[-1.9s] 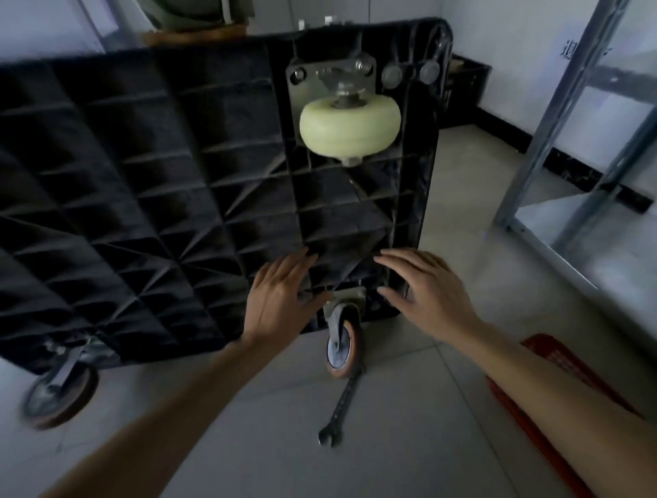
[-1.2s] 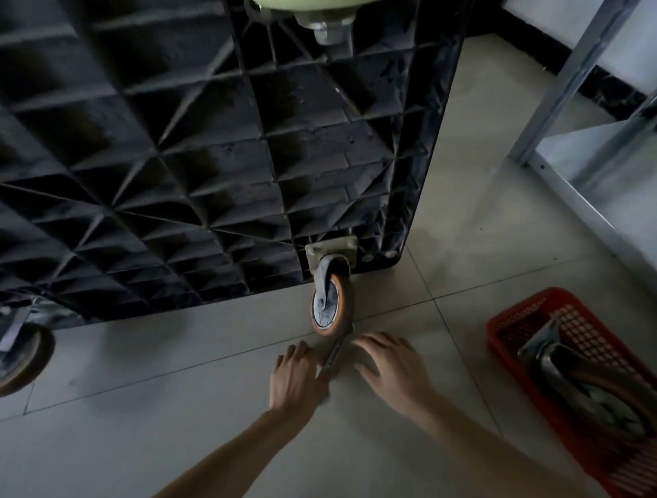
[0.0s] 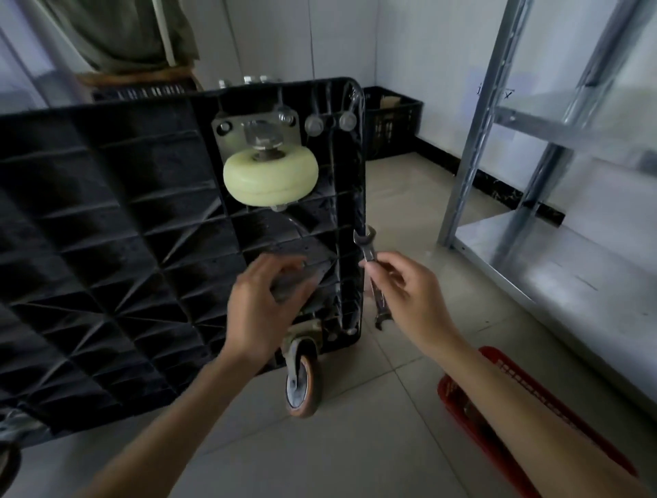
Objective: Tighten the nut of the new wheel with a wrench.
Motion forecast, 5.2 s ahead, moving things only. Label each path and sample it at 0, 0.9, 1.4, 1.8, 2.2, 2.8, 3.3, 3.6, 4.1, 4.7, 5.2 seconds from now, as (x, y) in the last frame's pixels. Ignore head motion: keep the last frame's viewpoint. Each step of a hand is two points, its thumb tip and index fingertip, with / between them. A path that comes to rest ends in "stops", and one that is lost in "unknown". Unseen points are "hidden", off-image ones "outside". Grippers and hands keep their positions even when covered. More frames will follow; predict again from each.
steel open-end wrench: (374, 279) (319, 89) (306, 72) (306, 77) (313, 119) (313, 130) (328, 98) (324, 71) (311, 70) (312, 97) (314, 107)
left hand: (313, 283)/(305, 263) (244, 112)/(202, 88) (242, 111)/(201, 97) stops
right hand: (370, 265)/(363, 268) (318, 111)/(323, 116) (311, 101)/(323, 91) (312, 109)/(330, 95) (318, 134)/(335, 141) (313, 147)/(316, 161) (336, 126)/(339, 124) (332, 100)/(338, 95) (322, 98)/(328, 94) (322, 115)/(330, 119) (321, 120)/(330, 127)

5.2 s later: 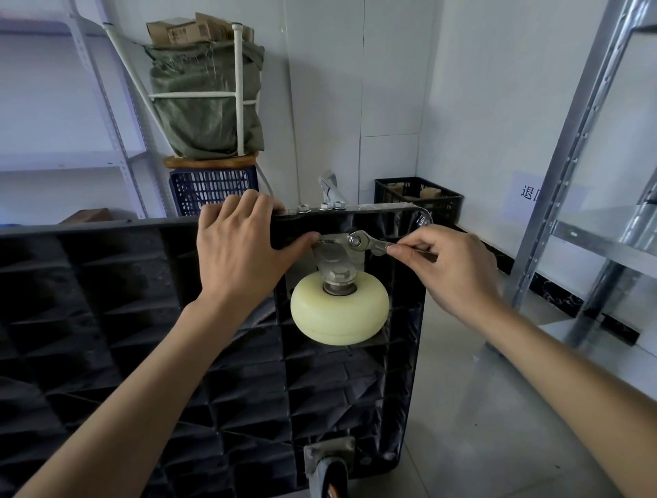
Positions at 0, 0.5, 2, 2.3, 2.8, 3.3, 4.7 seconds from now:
steel open-end wrench: (395, 249) (399, 245) (387, 214) (387, 216) (396, 189) (307, 161) (271, 219)
left hand: (316, 229)/(276, 212) (317, 230)/(276, 213) (315, 229)/(275, 214) (315, 229)/(275, 215) (316, 227)/(279, 204) (302, 156)/(310, 172) (297, 209)/(286, 230)
right hand: (390, 243)/(395, 247) (395, 245)/(399, 245) (376, 218)/(394, 205) (379, 222)/(397, 208) (392, 189)/(410, 181) (332, 172)/(315, 173) (379, 242)/(379, 232)

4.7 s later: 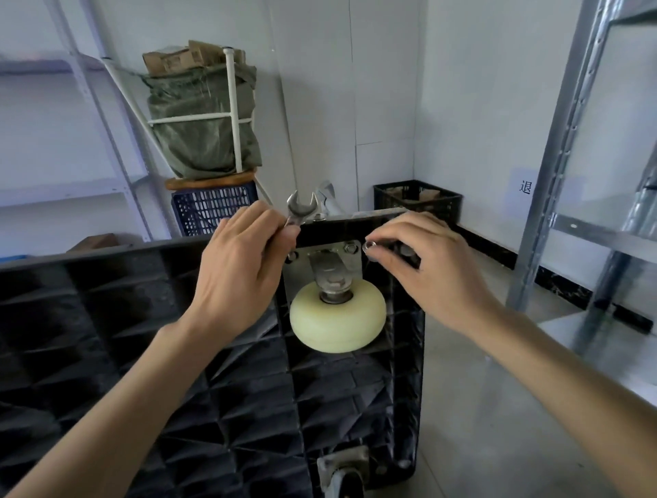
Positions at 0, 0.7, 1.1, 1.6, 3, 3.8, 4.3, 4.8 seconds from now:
steel open-end wrench: (265, 234) (348, 247) (350, 252) (353, 251) (354, 253) (360, 253) (354, 252) (354, 252)
small steel hex nut: (370, 244) (406, 299) (396, 301) (391, 296) (391, 294) (392, 293) (388, 294) (387, 295)
left hand: (289, 223)/(280, 243) (369, 248)/(361, 261) (368, 255)/(363, 259) (369, 257)/(365, 263) (371, 257)/(365, 266) (382, 257)/(365, 266) (370, 256)/(363, 265) (370, 256)/(362, 265)
right hand: (372, 249)/(372, 239) (376, 306)/(374, 294) (367, 309)/(369, 297) (362, 306)/(365, 297) (356, 301)/(360, 294) stops

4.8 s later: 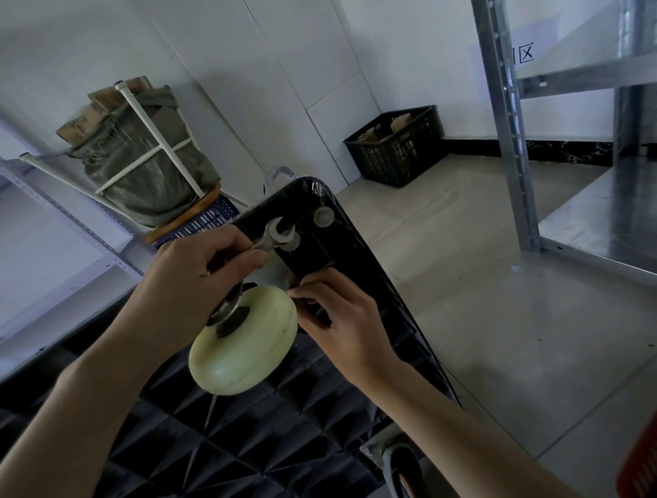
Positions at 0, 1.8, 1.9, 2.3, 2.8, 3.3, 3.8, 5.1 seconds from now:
steel open-end wrench: (241, 260) hidden outside outside outside outside (465, 488) (243, 258)
small steel hex nut: (291, 294) hidden hidden outside outside outside (580, 486) (295, 292)
right hand: (297, 298)/(299, 291) (510, 481)/(505, 466) outside outside outside outside (575, 484)/(562, 449) (295, 300)/(300, 287)

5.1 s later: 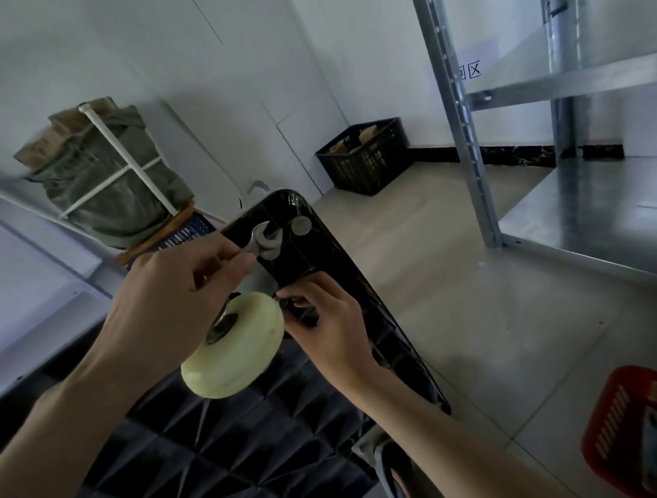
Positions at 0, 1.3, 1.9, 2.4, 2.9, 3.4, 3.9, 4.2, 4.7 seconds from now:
right hand: (279, 307)/(283, 294) (281, 307)/(284, 295) (286, 304)/(283, 295) (277, 304)/(278, 296) (283, 311)/(290, 291) (285, 308)/(298, 305) (284, 306)/(284, 294) (283, 302)/(280, 292) (280, 300)/(287, 295)

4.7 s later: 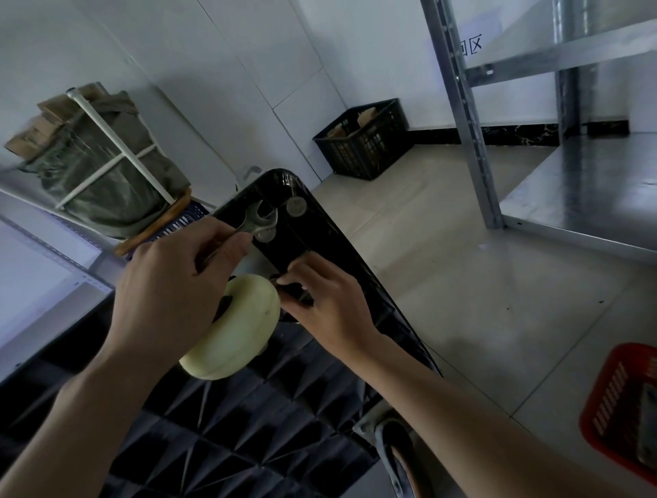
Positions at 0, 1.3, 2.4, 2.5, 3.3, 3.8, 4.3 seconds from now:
steel open-end wrench: (222, 247) (221, 247) (221, 249) (220, 249) (367, 241) (340, 276) (313, 260)
left hand: (241, 234)/(246, 246) (240, 234)/(243, 245) (243, 232)/(247, 243) (242, 231)/(245, 244) (355, 191)/(354, 215) (213, 239)/(140, 215) (202, 248)/(151, 237)
right hand: (276, 283)/(284, 278) (277, 285)/(278, 279) (276, 287)/(279, 278) (276, 290)/(277, 277) (372, 236)/(361, 252) (337, 268)/(339, 267) (313, 251)/(309, 247)

